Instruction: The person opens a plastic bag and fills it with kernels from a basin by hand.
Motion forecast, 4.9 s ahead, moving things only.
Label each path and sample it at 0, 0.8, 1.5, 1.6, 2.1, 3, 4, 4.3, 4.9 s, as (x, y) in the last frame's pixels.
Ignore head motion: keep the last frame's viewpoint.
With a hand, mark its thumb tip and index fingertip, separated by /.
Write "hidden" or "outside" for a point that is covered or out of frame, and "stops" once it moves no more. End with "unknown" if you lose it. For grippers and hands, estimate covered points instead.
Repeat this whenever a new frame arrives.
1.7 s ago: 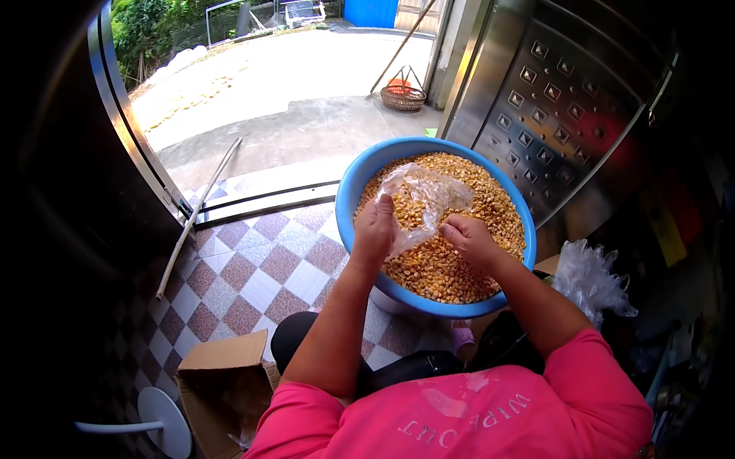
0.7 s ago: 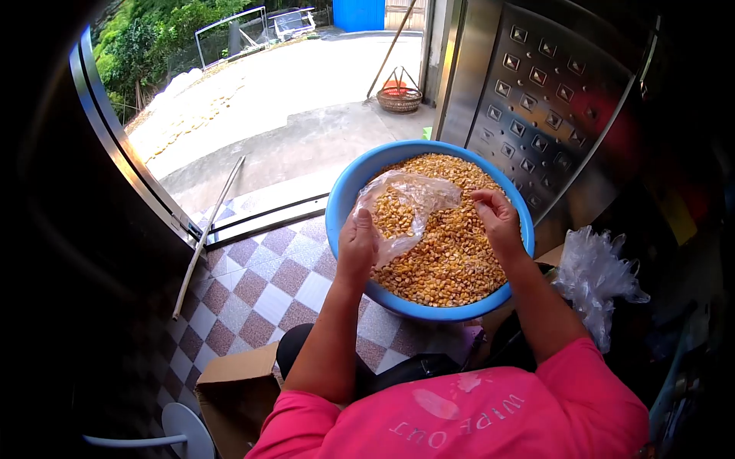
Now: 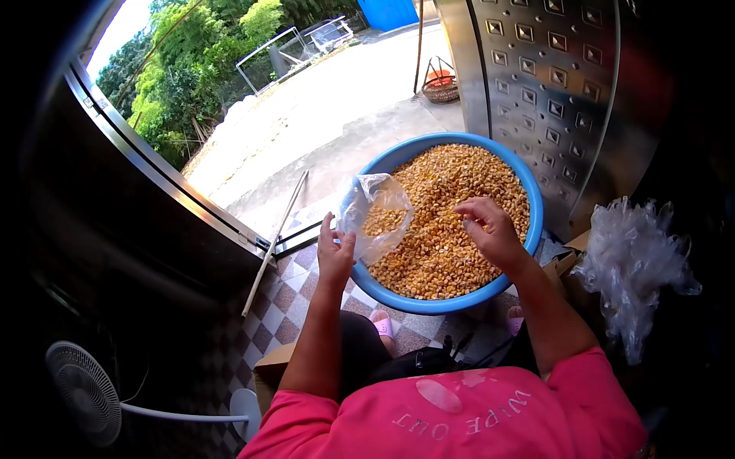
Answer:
clear plastic bag: (377, 216) (380, 218) (391, 239) (395, 239) (389, 218) (458, 183) (425, 182) (426, 188) (432, 183)
left hand: (352, 233)/(331, 218) (364, 202)/(368, 191) (441, 204)/(441, 197) (438, 209)/(439, 199) (353, 223)/(346, 226) (399, 181)/(411, 179) (364, 173)/(363, 149) (431, 250)/(423, 233) (450, 241)/(440, 243)
right hand: (469, 222)/(460, 210) (469, 222)/(460, 212) (435, 219)/(428, 182) (436, 214)/(430, 197) (445, 182)/(436, 184) (512, 161)/(508, 131) (473, 213)/(474, 167) (475, 213)/(476, 167) (483, 207)/(485, 163)

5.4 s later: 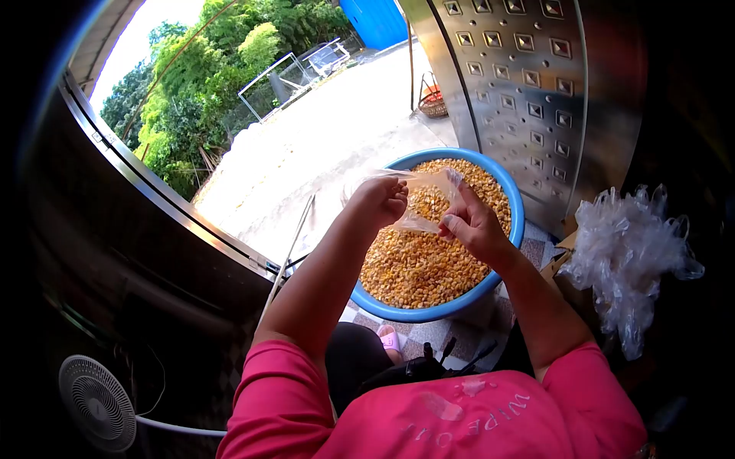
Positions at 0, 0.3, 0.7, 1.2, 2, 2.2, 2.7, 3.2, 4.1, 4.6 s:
clear plastic bag: (413, 200) (422, 194) (421, 194) (408, 195) (412, 193) (420, 193) (423, 193) (409, 194) (410, 193) (429, 192)
left hand: (398, 178)/(401, 183) (399, 166)/(402, 168) (397, 175)/(398, 167) (427, 268)/(412, 257) (387, 187)/(388, 199) (399, 173)/(403, 179) (407, 170)/(411, 168) (386, 256)/(372, 249) (400, 208)/(398, 224) (428, 177)/(425, 178)
right hand: (449, 218)/(450, 177) (455, 213)/(457, 170) (458, 211)/(461, 168) (457, 210)/(461, 170) (458, 210)/(461, 171) (459, 209)/(463, 169) (461, 207)/(464, 166) (457, 211)/(460, 171) (455, 212)/(457, 173) (460, 207)/(465, 165)

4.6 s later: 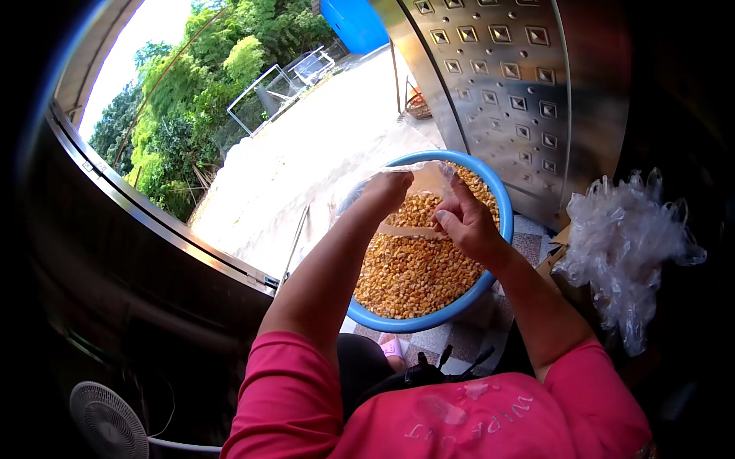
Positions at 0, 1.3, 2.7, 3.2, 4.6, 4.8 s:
clear plastic bag: (409, 201) (390, 201) (411, 200) (392, 202) (406, 203) (408, 199)
left hand: (410, 184)/(408, 185) (391, 270)/(378, 270) (409, 191)/(412, 177) (377, 248)/(371, 245) (416, 179)/(408, 179) (409, 177)/(402, 178)

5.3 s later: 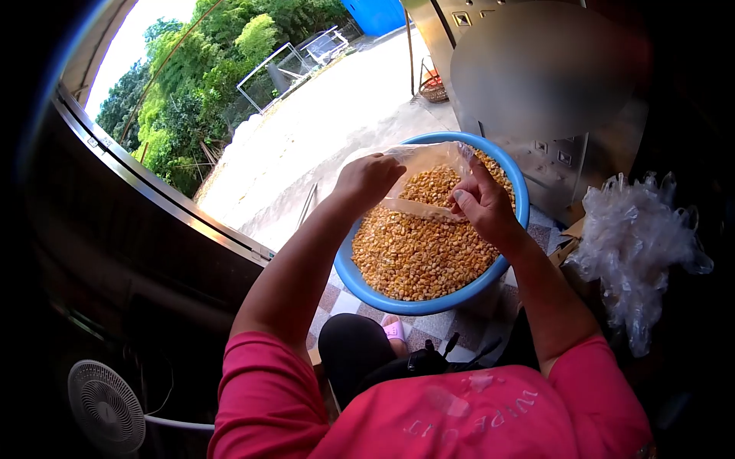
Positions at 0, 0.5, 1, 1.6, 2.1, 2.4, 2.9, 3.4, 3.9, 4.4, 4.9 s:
clear plastic bag: (416, 181) (404, 180) (407, 180) (412, 178) (426, 179) (418, 181) (407, 179) (406, 178) (415, 179) (432, 181) (418, 179)
left hand: (401, 169)/(392, 172) (367, 230)/(359, 229) (391, 242)/(381, 246) (402, 178)/(395, 184) (423, 155)/(416, 156) (402, 161)/(400, 161) (438, 272)/(446, 240) (433, 252)/(424, 248) (430, 169)/(418, 169) (436, 152)/(429, 153) (408, 181)/(408, 175)

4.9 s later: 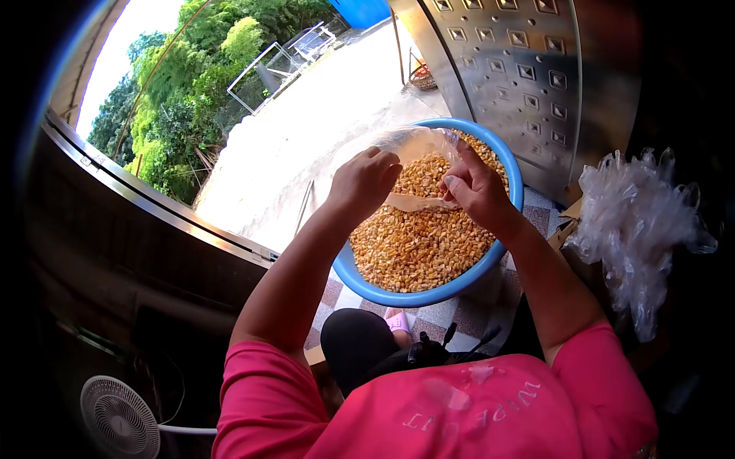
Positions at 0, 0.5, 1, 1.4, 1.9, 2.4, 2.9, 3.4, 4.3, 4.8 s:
left hand: (395, 172)/(394, 166) (404, 255)/(388, 242) (393, 241)/(385, 243) (400, 158)/(391, 162) (388, 156)/(389, 156) (407, 161)/(403, 157) (463, 251)/(473, 228) (453, 257)/(460, 249) (412, 231)/(400, 234) (401, 164)/(389, 168)

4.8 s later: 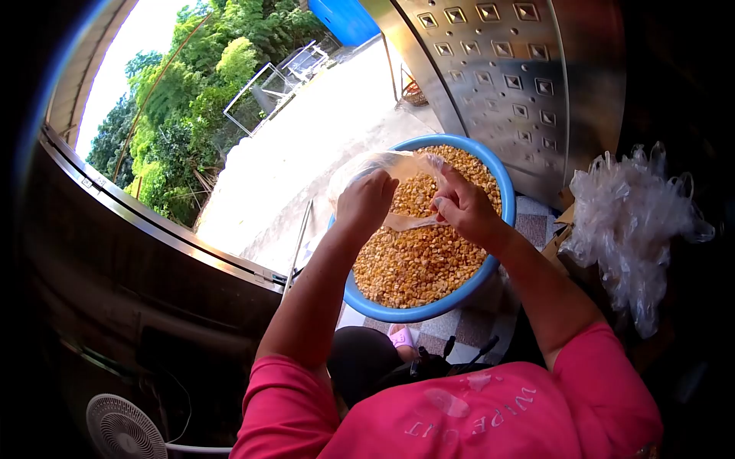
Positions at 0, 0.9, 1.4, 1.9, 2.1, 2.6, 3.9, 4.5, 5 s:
left hand: (394, 183)/(383, 188) (375, 176)/(373, 179) (412, 266)/(401, 264) (406, 263)/(393, 264) (400, 257)/(389, 261) (398, 175)/(388, 177) (429, 267)/(428, 243) (412, 247)/(404, 250) (406, 168)/(398, 169)

